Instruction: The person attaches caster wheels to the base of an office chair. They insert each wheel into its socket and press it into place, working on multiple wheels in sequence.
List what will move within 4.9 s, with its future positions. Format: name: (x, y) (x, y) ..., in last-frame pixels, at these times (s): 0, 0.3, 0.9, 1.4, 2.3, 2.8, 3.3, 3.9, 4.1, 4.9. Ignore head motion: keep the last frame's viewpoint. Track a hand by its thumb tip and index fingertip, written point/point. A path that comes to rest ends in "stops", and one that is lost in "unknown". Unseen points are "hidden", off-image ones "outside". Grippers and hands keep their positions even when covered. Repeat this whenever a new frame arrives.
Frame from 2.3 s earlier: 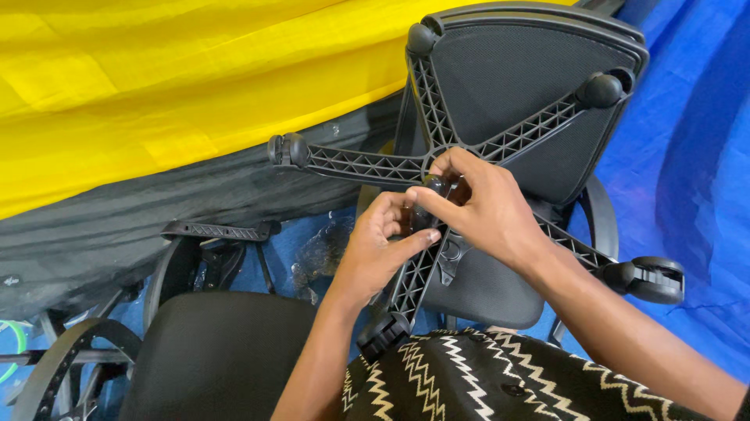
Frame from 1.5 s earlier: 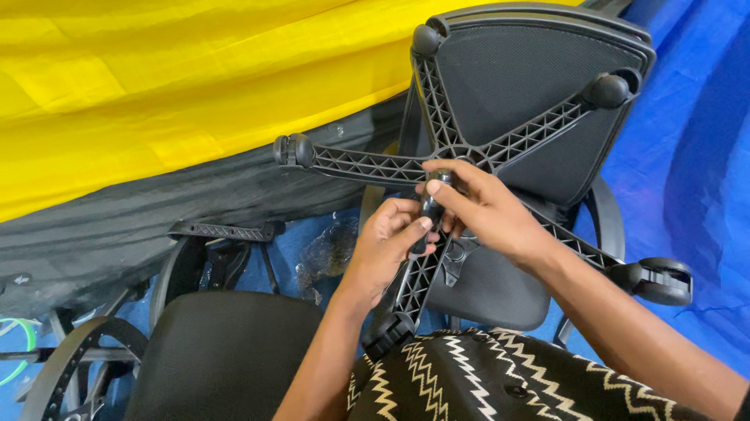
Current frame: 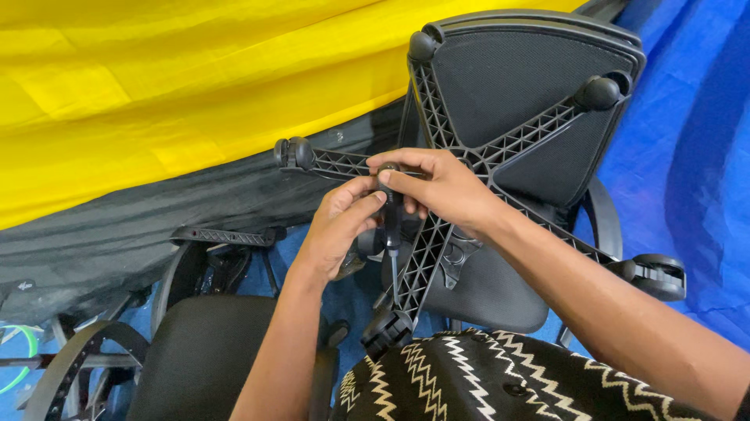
left hand: (381, 197)/(391, 185) (381, 196)/(375, 182) (379, 203)/(376, 187) (384, 201)/(383, 187) (393, 207)/(380, 189) (390, 207)/(379, 194) (389, 208)/(390, 193) (401, 211)/(391, 193) (408, 205)/(407, 200) (405, 207)/(413, 197)
right hand: (384, 177)/(369, 167) (367, 174)/(368, 175) (367, 176)/(355, 161) (379, 183)/(368, 170) (382, 182)/(378, 170) (384, 185)/(398, 174) (398, 174)/(385, 167) (393, 180)/(392, 172) (392, 184)/(393, 170) (413, 179)/(394, 168)

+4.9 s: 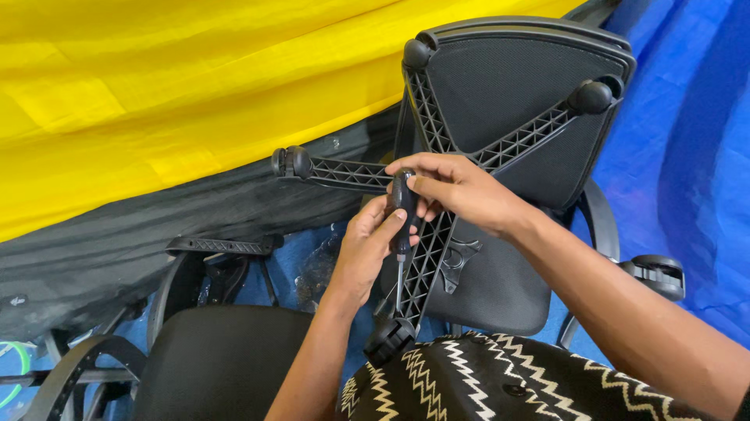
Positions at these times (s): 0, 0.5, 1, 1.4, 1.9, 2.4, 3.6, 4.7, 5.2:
black-handled screwdriver: (402, 232) (409, 231) (404, 231) (412, 229) (408, 230) (445, 190) (492, 159) (501, 133) (506, 112)
left hand: (403, 211)/(411, 200) (408, 215)/(416, 210) (406, 210)/(416, 209) (421, 218)/(407, 199) (382, 211)/(401, 215) (437, 249)/(436, 232) (445, 233)/(452, 231) (435, 211)/(421, 193) (434, 196)/(419, 167)
right hand: (411, 183)/(391, 172) (418, 180)/(399, 174) (418, 177)/(399, 170) (401, 178)/(425, 175) (406, 186)/(403, 180) (450, 149)/(448, 145) (501, 124)/(500, 107) (511, 103)/(521, 82) (517, 89)/(523, 68)

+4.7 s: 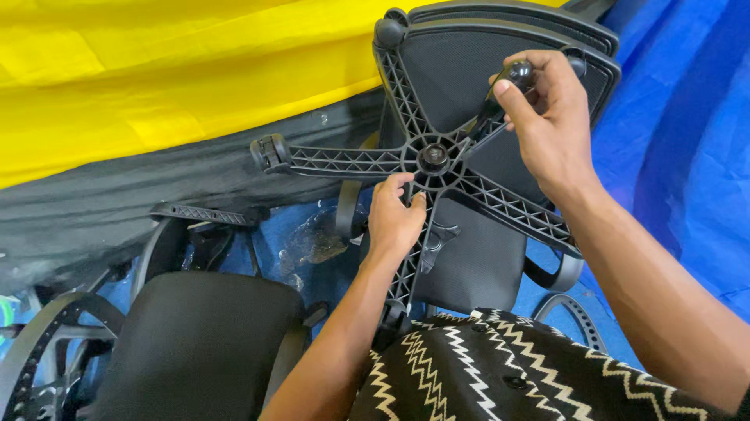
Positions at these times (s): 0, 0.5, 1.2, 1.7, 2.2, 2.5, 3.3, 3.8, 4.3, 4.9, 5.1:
black-handled screwdriver: (487, 117) (492, 96) (509, 77) (482, 88) (448, 89) (437, 86) (456, 83) (453, 81) (444, 86) (451, 80) (456, 88)
left hand: (422, 196)/(409, 178) (422, 181)/(407, 151) (423, 156)/(406, 123) (420, 146)/(405, 117) (452, 106)/(440, 77) (444, 101)/(429, 67) (467, 107)/(447, 68) (464, 93)/(440, 48) (465, 99)/(430, 44) (451, 91)/(456, 59) (470, 78)/(459, 67)
right hand: (498, 87)/(509, 66) (504, 72)/(512, 50) (519, 60)/(527, 41) (485, 71)/(493, 45) (453, 94)/(457, 70) (441, 91)/(457, 65) (467, 66)/(456, 54) (461, 67)/(455, 50) (453, 77)/(455, 57) (446, 100)/(443, 94) (443, 100)/(454, 85)

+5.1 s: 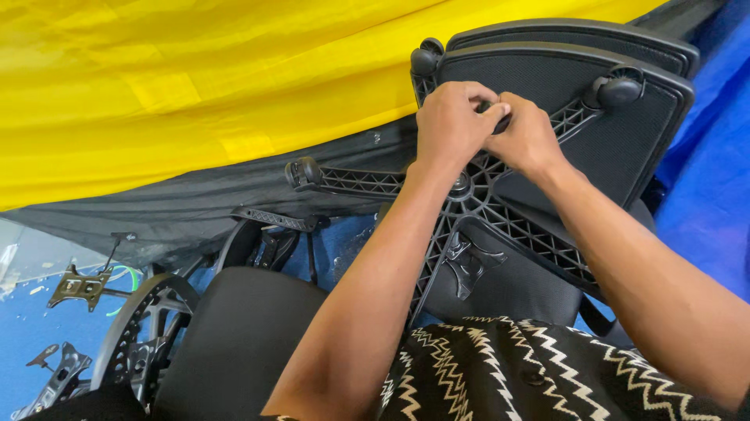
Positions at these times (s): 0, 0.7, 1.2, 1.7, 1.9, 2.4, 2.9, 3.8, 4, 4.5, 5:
left hand: (503, 110)/(493, 100) (505, 103)/(490, 81) (496, 105)/(479, 85) (496, 101)/(482, 85) (504, 108)/(497, 82) (504, 112)/(479, 108) (495, 106)/(477, 97) (486, 118)/(497, 108) (497, 120)/(485, 110) (494, 123)/(475, 106) (498, 119)/(480, 98)
right hand: (480, 129)/(493, 115) (484, 131)/(487, 102) (485, 127)/(499, 114) (481, 136)/(491, 116) (478, 138)/(490, 111) (485, 132)/(500, 112) (480, 135)/(497, 116) (481, 140)/(486, 126) (479, 140)/(496, 127) (482, 141)/(495, 130) (485, 145)/(496, 130)

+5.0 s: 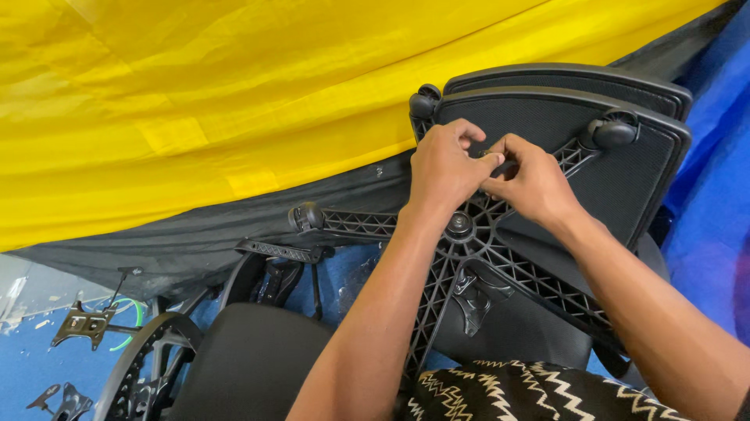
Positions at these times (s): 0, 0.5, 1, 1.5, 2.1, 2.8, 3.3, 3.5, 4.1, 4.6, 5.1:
left hand: (495, 158)/(477, 138) (494, 159)/(476, 142) (492, 165)/(479, 151) (489, 158)/(479, 146) (480, 119)/(469, 132) (491, 168)/(488, 138) (504, 171)/(482, 141) (499, 159)/(478, 140) (495, 166)/(485, 158) (510, 161)/(491, 145) (491, 158)/(479, 137)
right hand: (484, 182)/(494, 167) (485, 179)/(486, 156) (484, 180)/(479, 162) (481, 181)/(479, 153) (491, 164)/(483, 131) (488, 148)/(516, 134) (482, 152)/(504, 137) (484, 156)/(483, 127) (493, 144)/(491, 127) (483, 143)/(518, 140) (491, 134)/(496, 123)

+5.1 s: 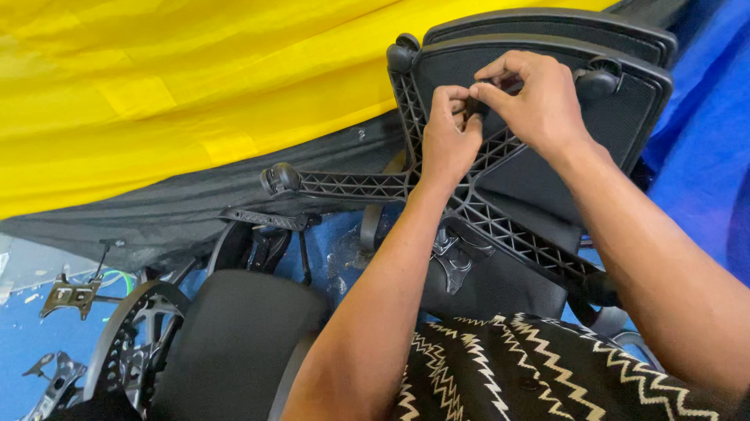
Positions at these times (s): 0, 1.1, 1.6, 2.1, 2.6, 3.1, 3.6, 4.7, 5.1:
black-handled screwdriver: (477, 104) (485, 121) (502, 122) (511, 103) (470, 109) (475, 106) (478, 107) (483, 110) (478, 117)
left hand: (478, 115)/(466, 93) (496, 133)/(486, 99) (524, 139)/(510, 113) (519, 121)/(502, 95) (492, 125)/(475, 99) (483, 123)/(475, 94) (483, 124)/(473, 99) (494, 124)/(476, 99) (499, 130)/(476, 107)
right hand: (477, 88)/(482, 75) (489, 110)/(501, 97) (509, 117)/(523, 108) (522, 98)/(507, 78) (467, 105)/(489, 87) (484, 100)/(480, 78) (473, 103)/(467, 82) (491, 108)/(476, 92) (484, 113)/(508, 104)

